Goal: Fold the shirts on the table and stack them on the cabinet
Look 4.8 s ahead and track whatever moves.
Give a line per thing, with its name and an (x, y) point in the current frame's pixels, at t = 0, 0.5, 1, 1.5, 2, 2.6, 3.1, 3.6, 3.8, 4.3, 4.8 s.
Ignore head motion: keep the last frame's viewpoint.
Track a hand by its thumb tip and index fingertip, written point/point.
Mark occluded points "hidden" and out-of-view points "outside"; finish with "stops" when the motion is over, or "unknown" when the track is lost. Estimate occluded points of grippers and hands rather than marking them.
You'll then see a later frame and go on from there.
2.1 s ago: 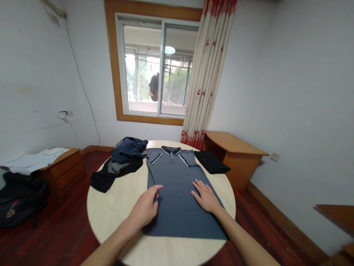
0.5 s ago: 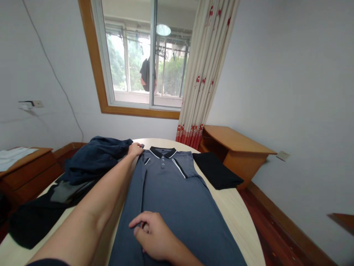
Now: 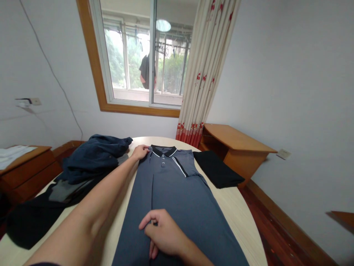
gray-blue polo shirt with black collar: (171, 196) (172, 195) (172, 202) (173, 231) (162, 231) (156, 192) (155, 175) (157, 180) (153, 185) (162, 206) (147, 226)
left hand: (149, 151)/(150, 149) (155, 157)/(153, 151) (147, 157)/(147, 154) (139, 234)/(146, 206) outside/(167, 261) (150, 259)/(165, 227) (149, 225)/(157, 214) (145, 238)/(156, 207) (146, 246)/(156, 208) outside/(165, 229) outside/(183, 239)
right hand: (141, 230)/(136, 227) (149, 240)/(138, 235) (144, 240)/(137, 237) outside (145, 202)/(144, 193) (134, 165)/(142, 156) (132, 153)/(139, 147) (143, 147)/(144, 146) (153, 156)/(154, 153) (200, 200)/(205, 185) (195, 229)/(194, 216)

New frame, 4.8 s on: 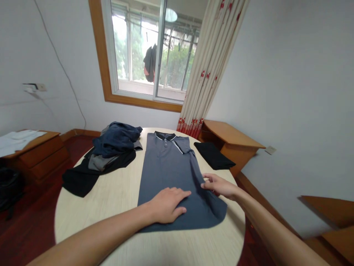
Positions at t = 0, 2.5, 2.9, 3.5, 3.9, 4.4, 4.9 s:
gray-blue polo shirt with black collar: (174, 177) (165, 168) (164, 159) (166, 176) (166, 183) (166, 174) (165, 168)
right hand: (199, 189)/(197, 184) (171, 137)/(175, 135) unknown

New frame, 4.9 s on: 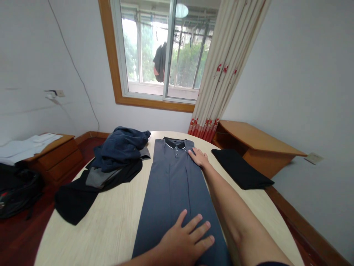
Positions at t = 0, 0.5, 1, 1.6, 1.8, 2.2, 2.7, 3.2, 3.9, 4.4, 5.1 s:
gray-blue polo shirt with black collar: (177, 192) (178, 205) (182, 216) (178, 184) (178, 182) (180, 201) (179, 216) (178, 213) (180, 213) (180, 219) (185, 201)
left hand: outside/(216, 240) (147, 202)/(160, 195) (143, 247)/(155, 250) (156, 170)/(152, 165) (154, 189)/(149, 175) (151, 240)/(146, 223) (160, 177)/(156, 170) (157, 172)/(157, 166) (185, 230)/(187, 206) (137, 239)/(150, 217) (143, 200)/(153, 200)
right hand: (189, 150)/(193, 147) (205, 183)/(200, 170) (217, 248)/(212, 246) (205, 174)/(204, 176) (207, 185)/(205, 180) (217, 227)/(217, 218) (199, 178)/(198, 174) (205, 180)/(201, 175) (183, 214)/(180, 193) (224, 235)/(213, 211) (228, 209)/(219, 208)

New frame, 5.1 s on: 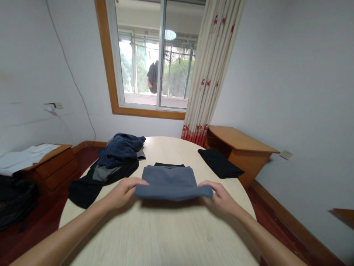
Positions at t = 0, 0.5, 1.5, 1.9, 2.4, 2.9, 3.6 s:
gray-blue polo shirt with black collar: (171, 183) (170, 177) (170, 179) (171, 180) (168, 181) (166, 178) (162, 202)
left hand: (140, 183)/(148, 185) (149, 182)/(148, 170) (151, 181)/(149, 170) (172, 179)/(171, 172) (156, 180)/(153, 170) (147, 178)/(151, 171) (151, 177)/(150, 170)
right hand: (202, 186)/(197, 188) (189, 180)/(190, 171) (196, 177)/(194, 170) (171, 177)/(170, 169) (184, 172)/(186, 167) (180, 179)/(180, 181) (176, 236)/(171, 230)

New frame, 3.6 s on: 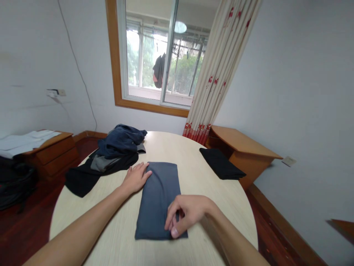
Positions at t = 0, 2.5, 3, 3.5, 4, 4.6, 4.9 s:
gray-blue polo shirt with black collar: (160, 198) (223, 156) (223, 162) stops
navy button shirt: (121, 141) (121, 141) (121, 141) (121, 141) (122, 141) (151, 169) (152, 168)
left hand: (150, 172)/(149, 165) (162, 175)/(164, 179) (168, 190)/(171, 186) (164, 184)/(168, 183) (114, 146)/(111, 141) (166, 184)/(168, 168) (162, 188)/(164, 162)
right hand: (173, 235)/(167, 228) (205, 157)/(206, 153) (182, 171)/(182, 166) (173, 174)/(173, 169) (173, 176)/(172, 170) (167, 174)/(164, 166) (168, 176)/(164, 171)

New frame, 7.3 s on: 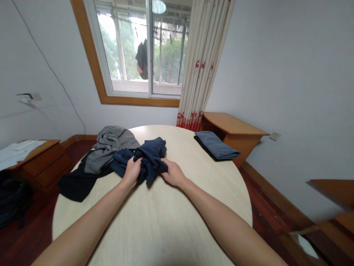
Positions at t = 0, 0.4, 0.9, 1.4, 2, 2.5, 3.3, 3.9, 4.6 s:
navy button shirt: (145, 160) (157, 170) (155, 194) (151, 198) (158, 179) (161, 182) (163, 209) (163, 202) (162, 206)
left hand: (146, 155)/(145, 156) (136, 163)/(138, 158) (152, 176)/(153, 164) (151, 173)/(155, 172) (144, 159)/(145, 152) (156, 197)/(161, 182) (153, 171)/(154, 165) (155, 177)/(158, 168) (148, 171)/(152, 171)
right hand: (161, 173)/(156, 161) (194, 143)/(192, 141) (173, 164)/(172, 155) (175, 169)/(170, 169) (188, 152)/(188, 151) (183, 172)/(183, 163) (183, 169)/(189, 165) (183, 169)/(181, 162) (190, 163)/(183, 158)

